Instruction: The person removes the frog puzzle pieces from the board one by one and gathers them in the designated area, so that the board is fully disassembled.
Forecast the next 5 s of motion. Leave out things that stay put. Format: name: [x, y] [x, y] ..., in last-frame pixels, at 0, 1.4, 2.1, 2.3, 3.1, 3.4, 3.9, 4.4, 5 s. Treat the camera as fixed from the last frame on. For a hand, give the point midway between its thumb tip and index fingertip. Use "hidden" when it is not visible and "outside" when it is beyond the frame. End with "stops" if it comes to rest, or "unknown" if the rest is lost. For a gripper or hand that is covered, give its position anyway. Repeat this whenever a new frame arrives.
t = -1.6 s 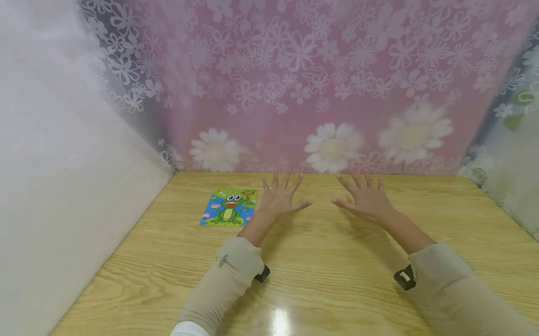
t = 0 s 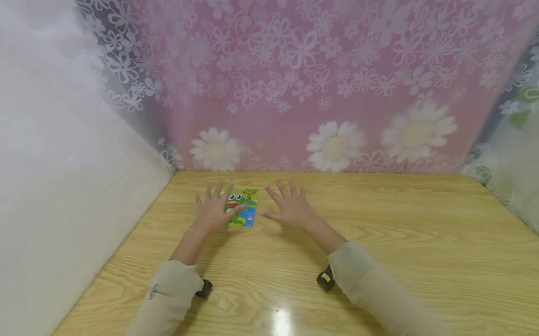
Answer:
frog puzzle board: [234, 208] [233, 209] [245, 212] [249, 213] [260, 221] [265, 223] [272, 227] [279, 230] [288, 235]
green and blue puzzle piece: hidden [223, 197] [234, 200] [237, 201] [248, 208] [253, 210] [259, 213] [265, 216] [274, 220]
frog eyes puzzle piece: [235, 196] [237, 197] [249, 200] [252, 201] [263, 208] [268, 210] [274, 213] [280, 216] [289, 220]
green tree puzzle piece: [248, 196] [251, 197] [263, 200] [266, 201] [278, 208] [283, 210] [290, 213] [296, 217] [305, 221]
left hand: [244, 194] [225, 212] unknown
right hand: [270, 199] [253, 217] unknown

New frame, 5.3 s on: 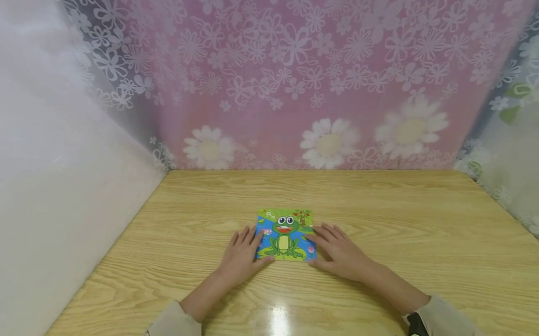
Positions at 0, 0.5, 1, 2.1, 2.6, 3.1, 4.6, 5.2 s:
right hand: [313, 247] [296, 229] [277, 217] [277, 215] [277, 214] [278, 214] [274, 218] [275, 217]

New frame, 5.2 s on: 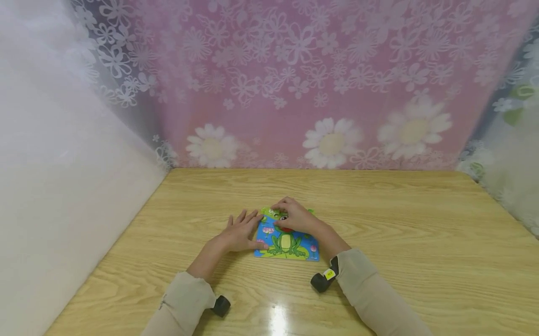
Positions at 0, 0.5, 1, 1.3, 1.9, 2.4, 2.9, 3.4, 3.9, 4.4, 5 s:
green and blue puzzle piece: [274, 216] [274, 215] [283, 212] [295, 212] [316, 211] [327, 215] stops
right hand: [278, 215] [277, 214] [287, 211] [299, 210] [321, 209] [334, 213] [337, 214] unknown

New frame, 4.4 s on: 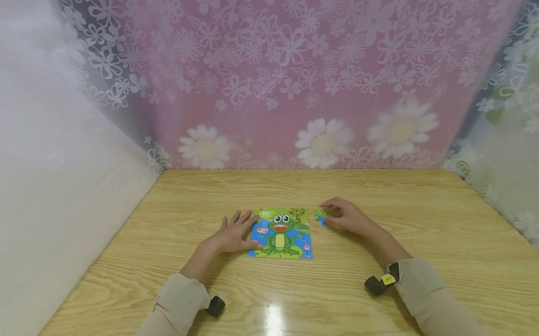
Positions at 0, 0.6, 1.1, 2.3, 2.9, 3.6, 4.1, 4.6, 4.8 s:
frog eyes puzzle piece: [281, 217] [281, 217] [280, 219] [281, 217] [281, 217] [285, 215] [302, 213] [323, 213] [329, 212]
right hand: [326, 212] [290, 216] [285, 215] [286, 215] [285, 216] [291, 214] [309, 212] [329, 211] [334, 211]

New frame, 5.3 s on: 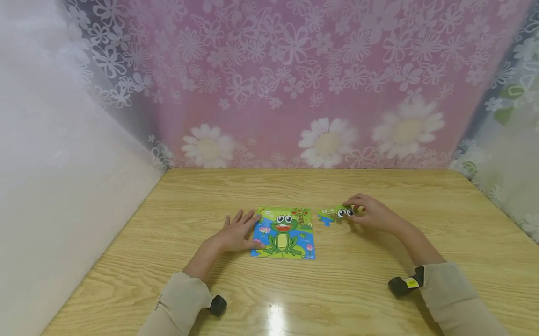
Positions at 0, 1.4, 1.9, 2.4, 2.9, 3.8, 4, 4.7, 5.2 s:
right hand: [351, 212] [355, 215] [347, 211] [317, 214] [304, 215] [303, 217] [303, 217] [303, 216] [308, 214]

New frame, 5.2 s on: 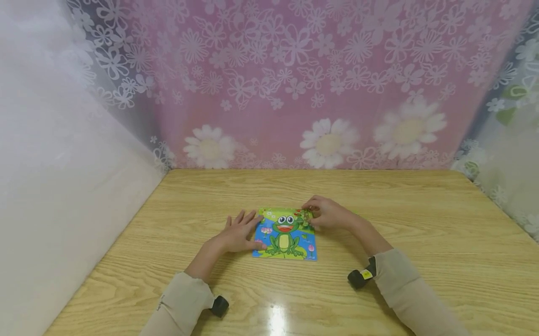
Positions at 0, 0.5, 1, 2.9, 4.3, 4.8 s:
green tree puzzle piece: [307, 216] [327, 213] [354, 213] [375, 220] stops
right hand: [310, 215] [332, 211] [359, 211] [380, 218] [297, 215] [277, 223]

